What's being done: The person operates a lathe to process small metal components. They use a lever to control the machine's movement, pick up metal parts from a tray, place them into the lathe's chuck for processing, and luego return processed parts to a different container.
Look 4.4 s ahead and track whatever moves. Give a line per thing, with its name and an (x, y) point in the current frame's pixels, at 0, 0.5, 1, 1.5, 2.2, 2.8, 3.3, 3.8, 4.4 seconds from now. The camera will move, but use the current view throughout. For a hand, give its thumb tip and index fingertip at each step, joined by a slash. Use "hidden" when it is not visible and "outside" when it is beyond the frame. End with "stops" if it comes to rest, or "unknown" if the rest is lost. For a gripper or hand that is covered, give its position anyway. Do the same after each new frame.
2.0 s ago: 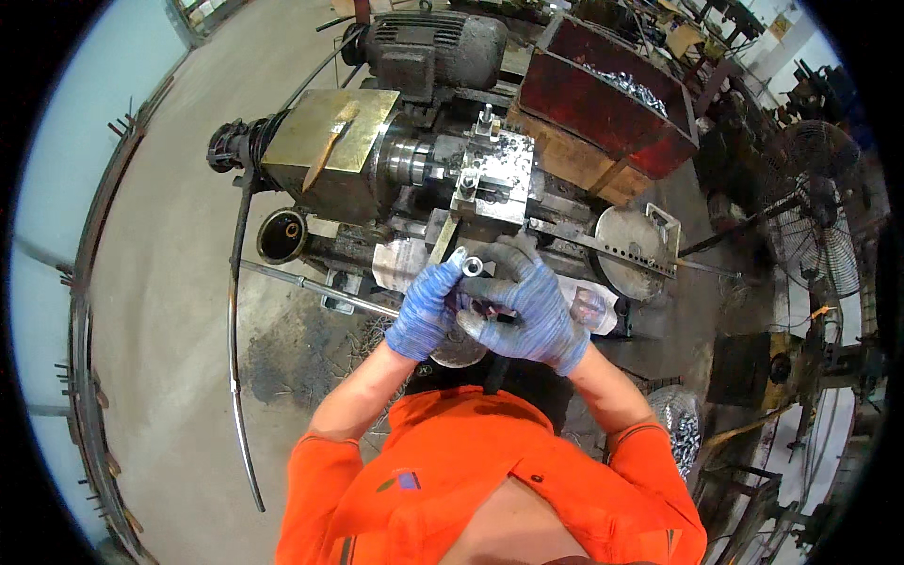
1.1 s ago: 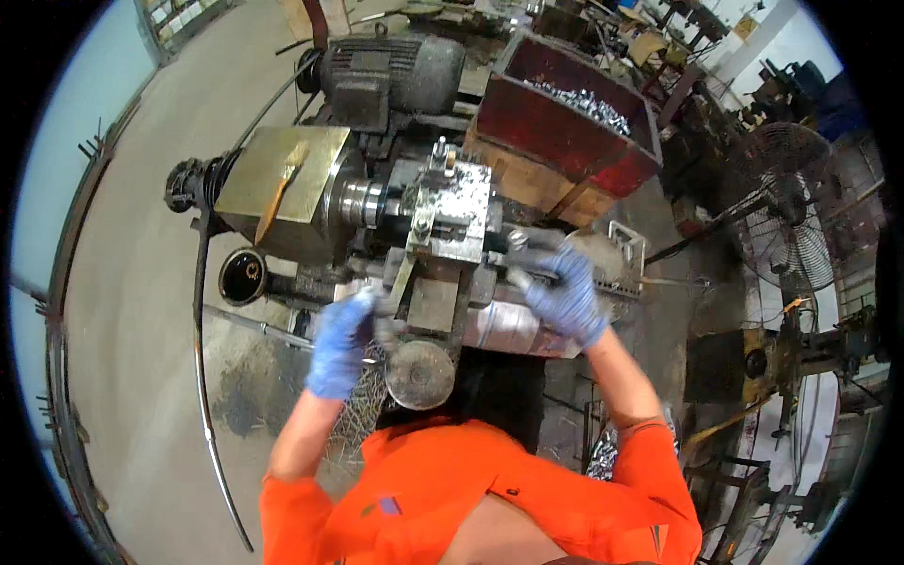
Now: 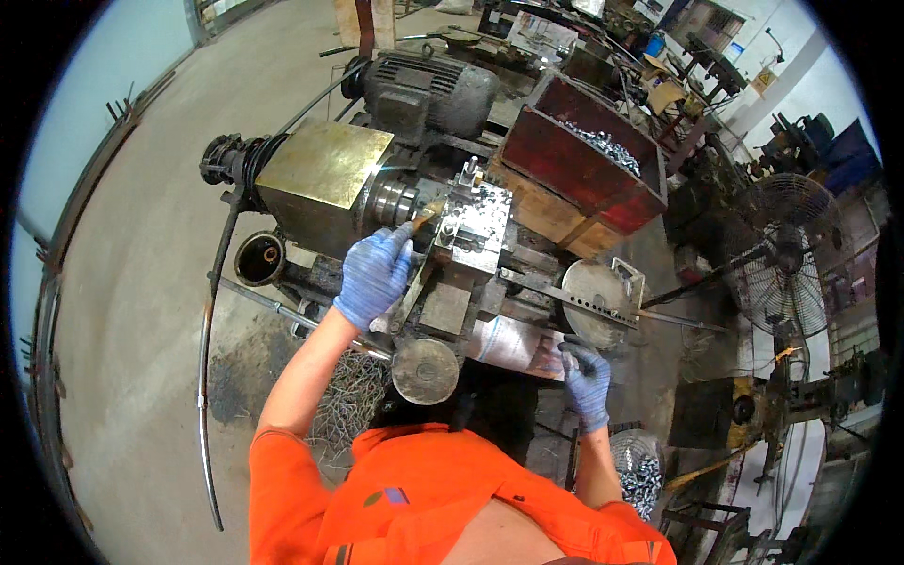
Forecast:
wooden-handled brush: (415, 223) (369, 208) (327, 175) stops
small shiny metal fitting: hidden hidden hidden hidden hidden (522, 349) (491, 337) hidden hidden
left hand: (407, 247)/(409, 227) (354, 243)/(354, 219) (274, 219)/(263, 201) (306, 295)/(300, 293) (314, 300)/(311, 289) (479, 326)/(479, 328) (479, 323)/(491, 329) (485, 327)/(481, 336) (210, 320)/(201, 314)
right hand: (564, 358)/(565, 348) (566, 362)/(567, 353) (630, 395)/(627, 397) (611, 454)/(612, 460) (599, 443)/(603, 453) (511, 375)/(518, 368) (477, 382)/(489, 354) (467, 373)/(476, 347) (416, 241)/(432, 233)

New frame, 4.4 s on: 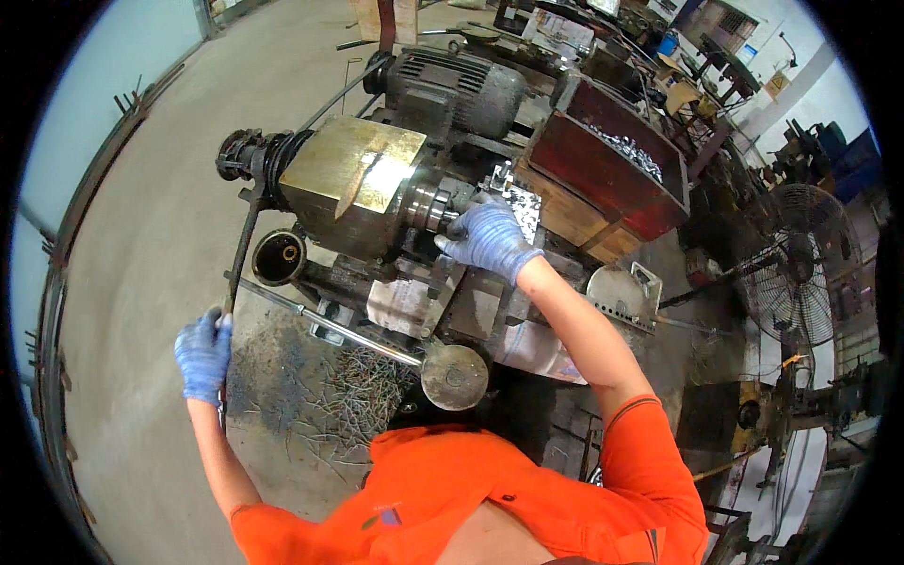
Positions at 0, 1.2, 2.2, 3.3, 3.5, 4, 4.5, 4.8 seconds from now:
long bent steel lever: (229, 314) (196, 332) (198, 322) stops
steel lever with large disc hub: (682, 323) (682, 323) (682, 323) (659, 395) (656, 420) stops
lathe carriage with steel tool block: (516, 212) (516, 212) (516, 212) (495, 224) (502, 223) (491, 221) stops
left hand: (232, 322)/(222, 315) (194, 374)/(187, 371) (312, 320)/(307, 317) (251, 279)/(256, 287) (259, 277)/(266, 281) stops
right hand: (446, 245)/(461, 237) (432, 240)/(461, 230) (630, 307)/(636, 303) (660, 411)/(670, 414) (662, 461)/(669, 465) (653, 470)/(661, 474) stops

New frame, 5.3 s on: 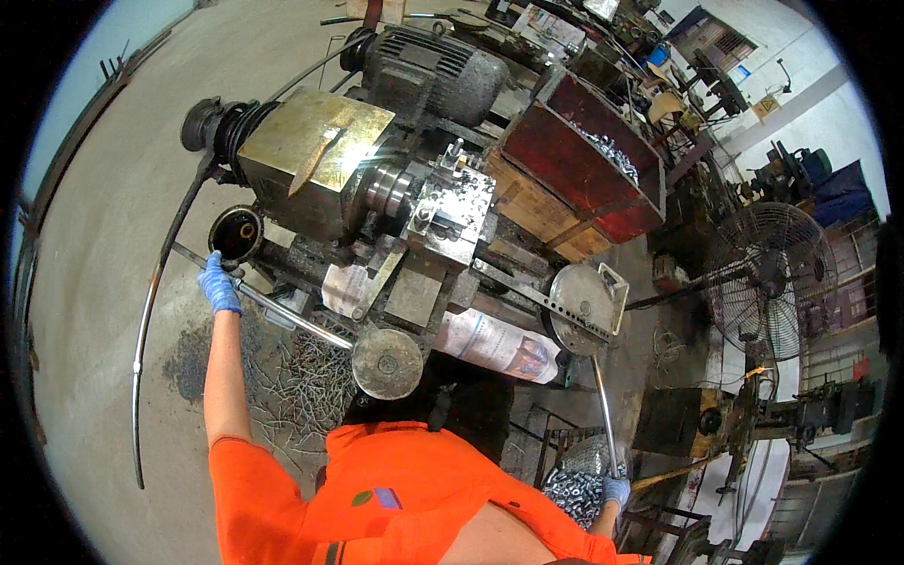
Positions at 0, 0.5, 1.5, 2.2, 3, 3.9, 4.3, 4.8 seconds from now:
steel lever with large disc hub: (609, 424) (608, 425) (604, 430) (603, 432) (599, 434) (599, 436) (622, 405) (638, 340)
right hand: (609, 477)/(616, 483) (606, 480)/(615, 484) (600, 482)/(612, 487) (599, 485)/(607, 490) (594, 485)/(603, 492) (591, 460)/(604, 463) (620, 404)/(629, 404) (621, 333)/(643, 324)

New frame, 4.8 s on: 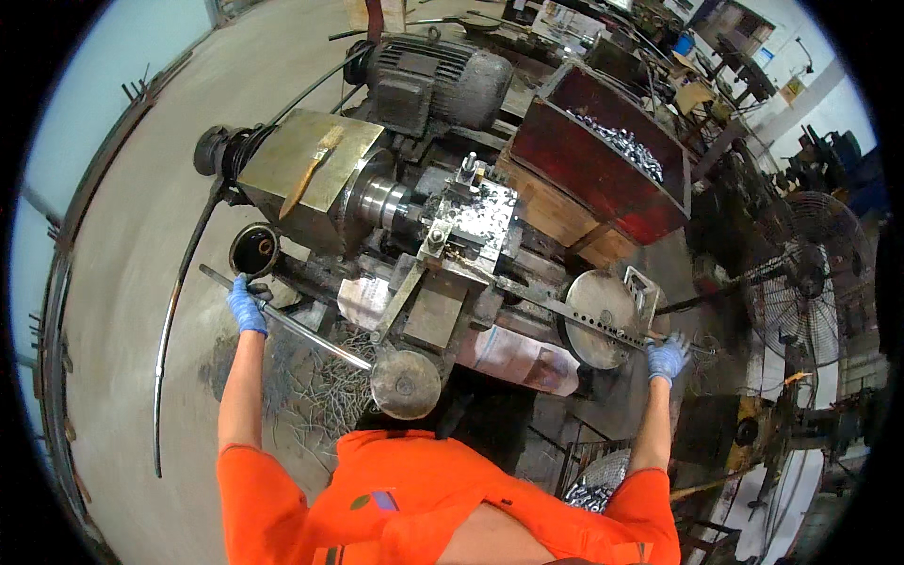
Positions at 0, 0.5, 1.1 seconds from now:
left hand: (242, 272)/(252, 274) (250, 267)/(262, 271) (268, 304)/(270, 307)
right hand: (655, 344)/(678, 333) (536, 309)/(547, 299) (582, 424)/(592, 425)

